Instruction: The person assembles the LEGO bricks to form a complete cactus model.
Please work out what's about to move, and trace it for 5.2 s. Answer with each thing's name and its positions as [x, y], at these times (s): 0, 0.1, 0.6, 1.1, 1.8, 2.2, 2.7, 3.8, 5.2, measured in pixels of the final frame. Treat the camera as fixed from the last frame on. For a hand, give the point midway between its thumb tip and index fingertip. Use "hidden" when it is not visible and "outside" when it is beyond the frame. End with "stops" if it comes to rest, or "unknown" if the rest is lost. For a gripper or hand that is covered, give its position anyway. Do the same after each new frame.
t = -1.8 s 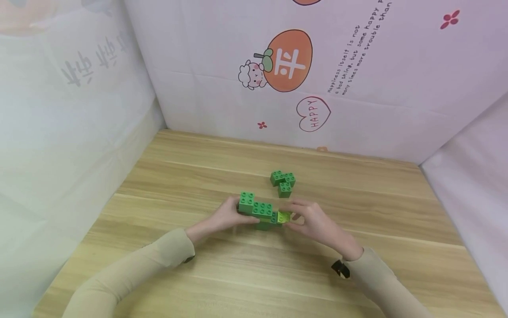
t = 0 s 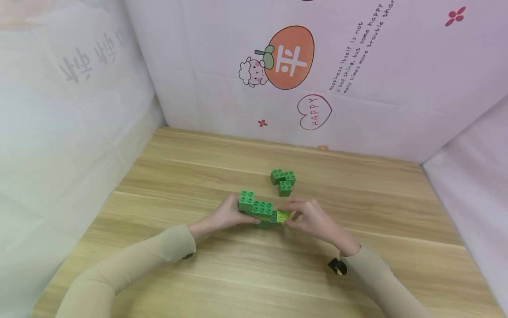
green square LEGO brick: [290, 177] [290, 177] [290, 177] [290, 177] [290, 177] [290, 177] [290, 177] [290, 178] [300, 184]
right hand: [286, 218] [286, 218] [286, 218] [288, 212] [297, 193] [304, 184] [302, 179] [299, 178] [310, 185]

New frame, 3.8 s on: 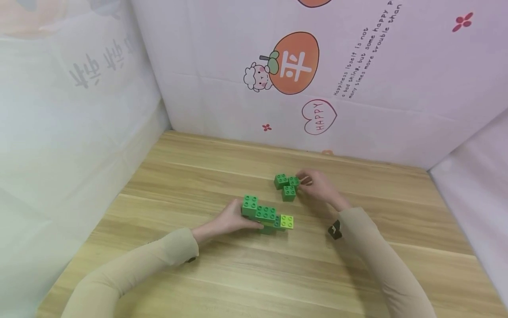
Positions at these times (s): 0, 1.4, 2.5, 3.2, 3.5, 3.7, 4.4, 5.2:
green square LEGO brick: [294, 183] [304, 189] [300, 208] [301, 211] [299, 214] [298, 215] stops
right hand: [303, 182] [314, 189] [310, 209] [311, 212] [310, 215] [308, 216] [305, 220] [304, 219]

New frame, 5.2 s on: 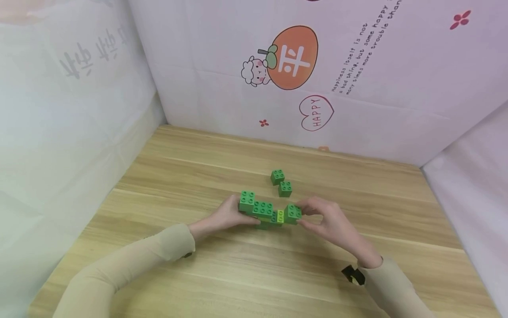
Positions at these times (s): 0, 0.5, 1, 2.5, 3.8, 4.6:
right hand: [301, 215] [301, 215] [302, 214] [300, 214] [304, 202] [301, 189]

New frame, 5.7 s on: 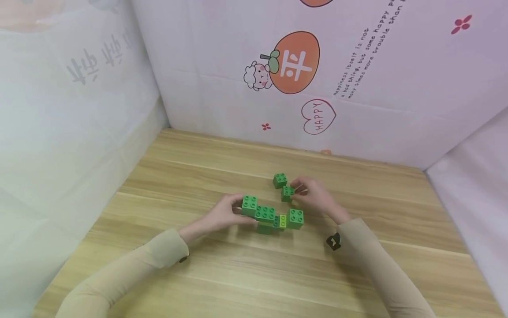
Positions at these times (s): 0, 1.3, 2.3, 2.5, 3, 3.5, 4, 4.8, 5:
green square LEGO brick: [287, 193] [286, 189] [278, 196] [277, 198] stops
left hand: [261, 214] [261, 212] [265, 205] stops
right hand: [296, 193] [295, 190] [287, 197] [287, 199] [286, 202] [284, 202] [284, 203] [284, 202] [287, 194]

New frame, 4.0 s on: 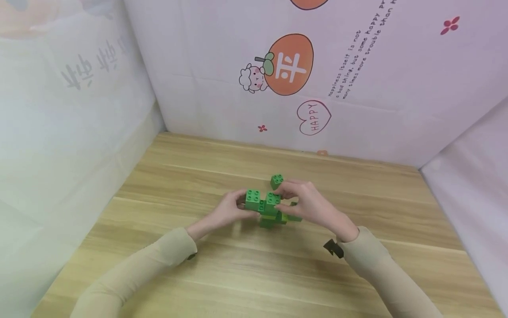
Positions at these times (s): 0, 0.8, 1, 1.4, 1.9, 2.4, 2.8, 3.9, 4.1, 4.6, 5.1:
right hand: [281, 203] [281, 202] [283, 195] [292, 179] [291, 179] [286, 179] [286, 180] [293, 182] stops

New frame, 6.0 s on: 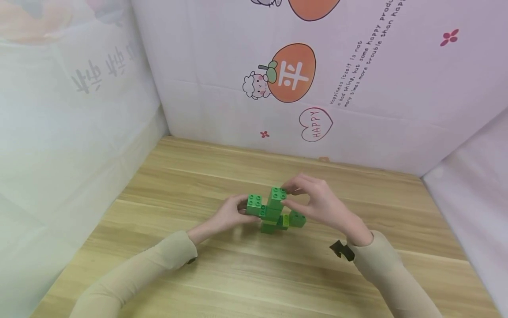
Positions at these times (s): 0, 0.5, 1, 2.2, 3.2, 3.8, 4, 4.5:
right hand: [288, 198] [287, 199] [286, 199] [286, 200] [295, 199] [304, 216] [305, 215] [309, 217]

